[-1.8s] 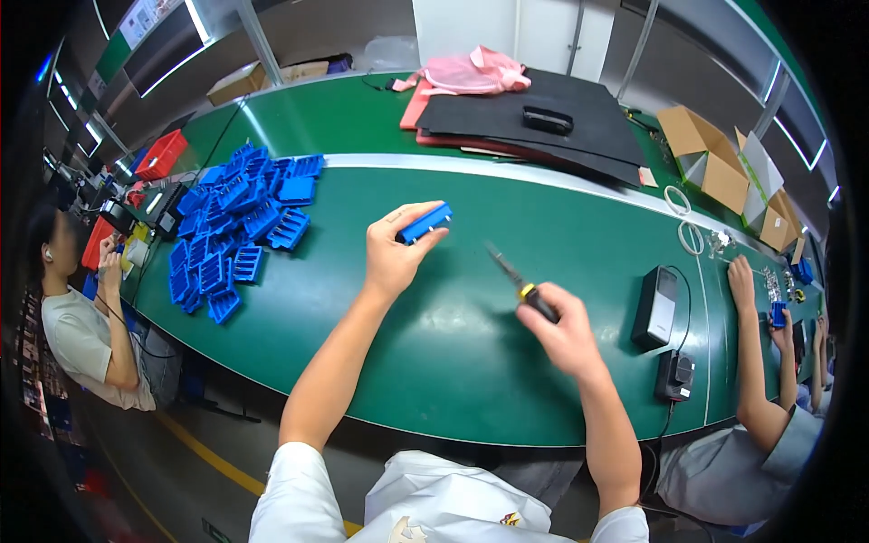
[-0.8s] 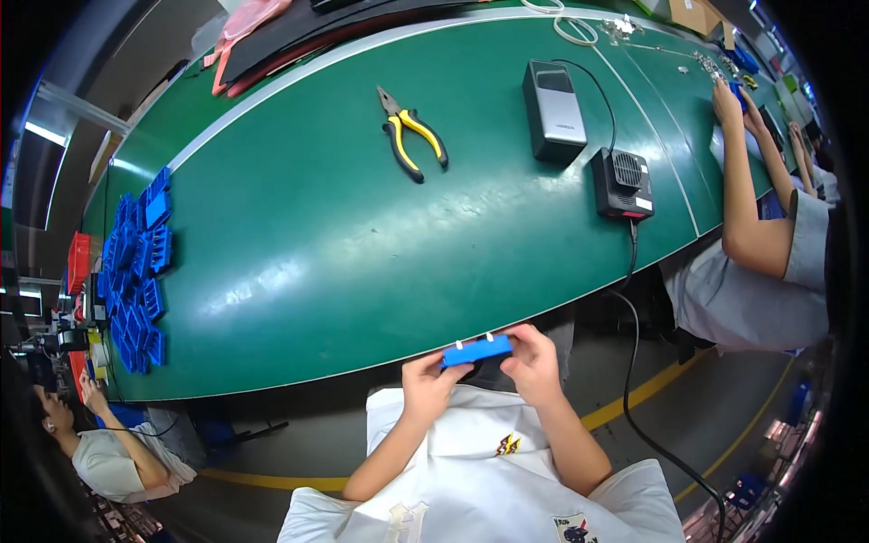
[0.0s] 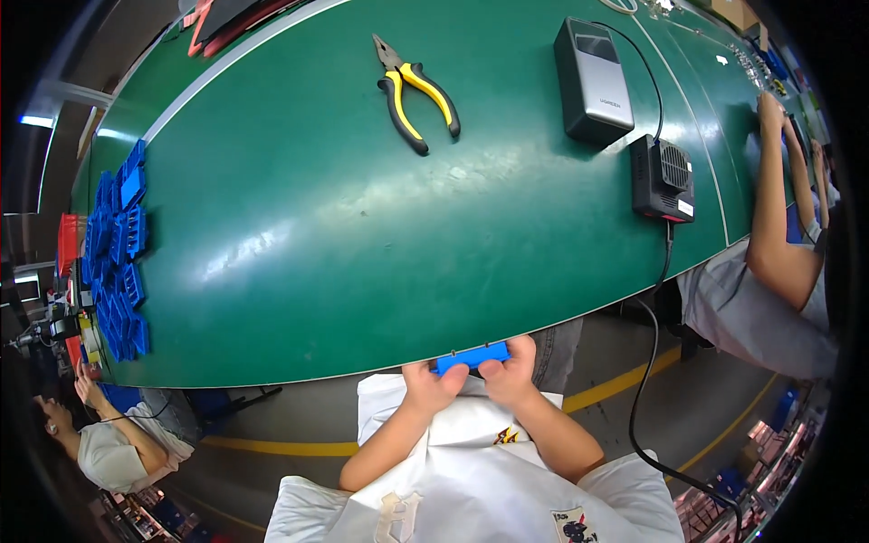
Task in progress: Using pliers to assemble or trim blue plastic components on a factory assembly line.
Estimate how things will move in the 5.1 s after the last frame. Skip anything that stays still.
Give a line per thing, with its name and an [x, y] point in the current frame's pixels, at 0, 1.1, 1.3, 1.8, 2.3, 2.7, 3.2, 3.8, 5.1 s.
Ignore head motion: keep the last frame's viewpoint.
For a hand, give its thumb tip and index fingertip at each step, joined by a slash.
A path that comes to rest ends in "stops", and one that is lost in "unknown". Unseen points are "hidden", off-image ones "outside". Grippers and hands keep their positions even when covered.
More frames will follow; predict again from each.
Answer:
blue plastic battery holder: [471, 358] [475, 362] [475, 367] [480, 382] [478, 375] [478, 389] [475, 357] stops
left hand: [463, 364]/[446, 328] [464, 377]/[463, 346] [464, 384]/[466, 351] [468, 387]/[470, 365] [473, 371]/[476, 352] [500, 405]/[493, 378] [481, 376]/[444, 330] [473, 373]/[452, 327] [463, 377]/[461, 334]
right hand: [480, 371]/[472, 329] [487, 363]/[474, 344] [482, 369]/[477, 345] [492, 373]/[483, 363] [492, 363]/[482, 360] [533, 413]/[510, 336] [470, 368]/[469, 333] [475, 385]/[472, 338] [482, 367]/[468, 340]

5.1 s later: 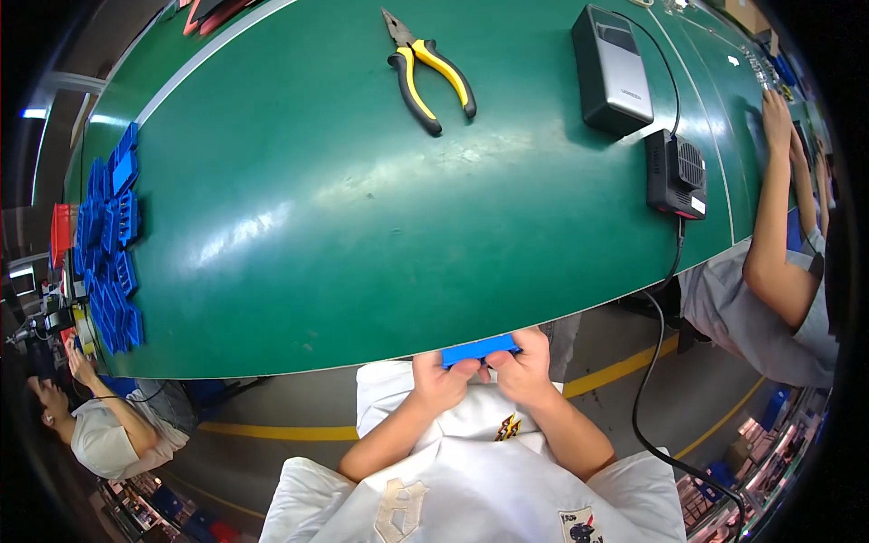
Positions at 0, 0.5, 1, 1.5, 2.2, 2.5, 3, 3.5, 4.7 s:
yellow and black pliers: [421, 65] [421, 65] [421, 65] [421, 65] [421, 65] [421, 65] [419, 63] [388, 57] [422, 61]
blue plastic battery holder: [479, 350] [484, 361] [487, 369] [512, 369] [96, 318] [84, 285] hidden hidden hidden
left hand: [470, 368]/[467, 323] [455, 373]/[482, 336] [464, 375]/[478, 349] [493, 350]/[507, 350] [87, 321]/[94, 323] [87, 275]/[86, 281] [106, 264]/[94, 239] unknown
right hand: [489, 358]/[473, 330] [488, 358]/[476, 344] [490, 362]/[480, 353] [521, 349]/[516, 355] [501, 246]/[496, 262] [504, 233]/[499, 247] [396, 76]/[407, 65] [371, 70]/[382, 66] [428, 53]/[446, 47]

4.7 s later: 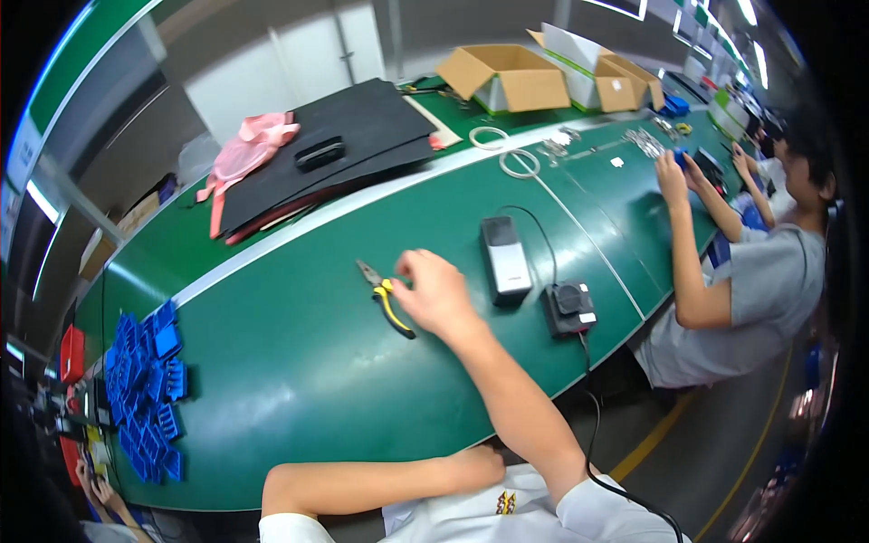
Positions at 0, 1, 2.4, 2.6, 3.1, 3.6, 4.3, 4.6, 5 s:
yellow and black pliers: [388, 291] [382, 288] [365, 267] stops
left hand: [486, 475]/[480, 471] [492, 478]/[489, 473] [474, 484]/[483, 468] [475, 486]/[485, 471] [475, 485]/[476, 478] [474, 486]/[478, 483] [472, 488]/[475, 487] [496, 511]/[505, 498] [544, 248]/[545, 228]
right hand: [391, 284]/[401, 277] [397, 305]/[411, 279] [385, 300]/[392, 278] [382, 304]/[393, 277] [354, 326]/[386, 269] [353, 312]/[377, 268] [352, 309]/[375, 265] [353, 307]/[375, 264] [350, 296]/[371, 246]

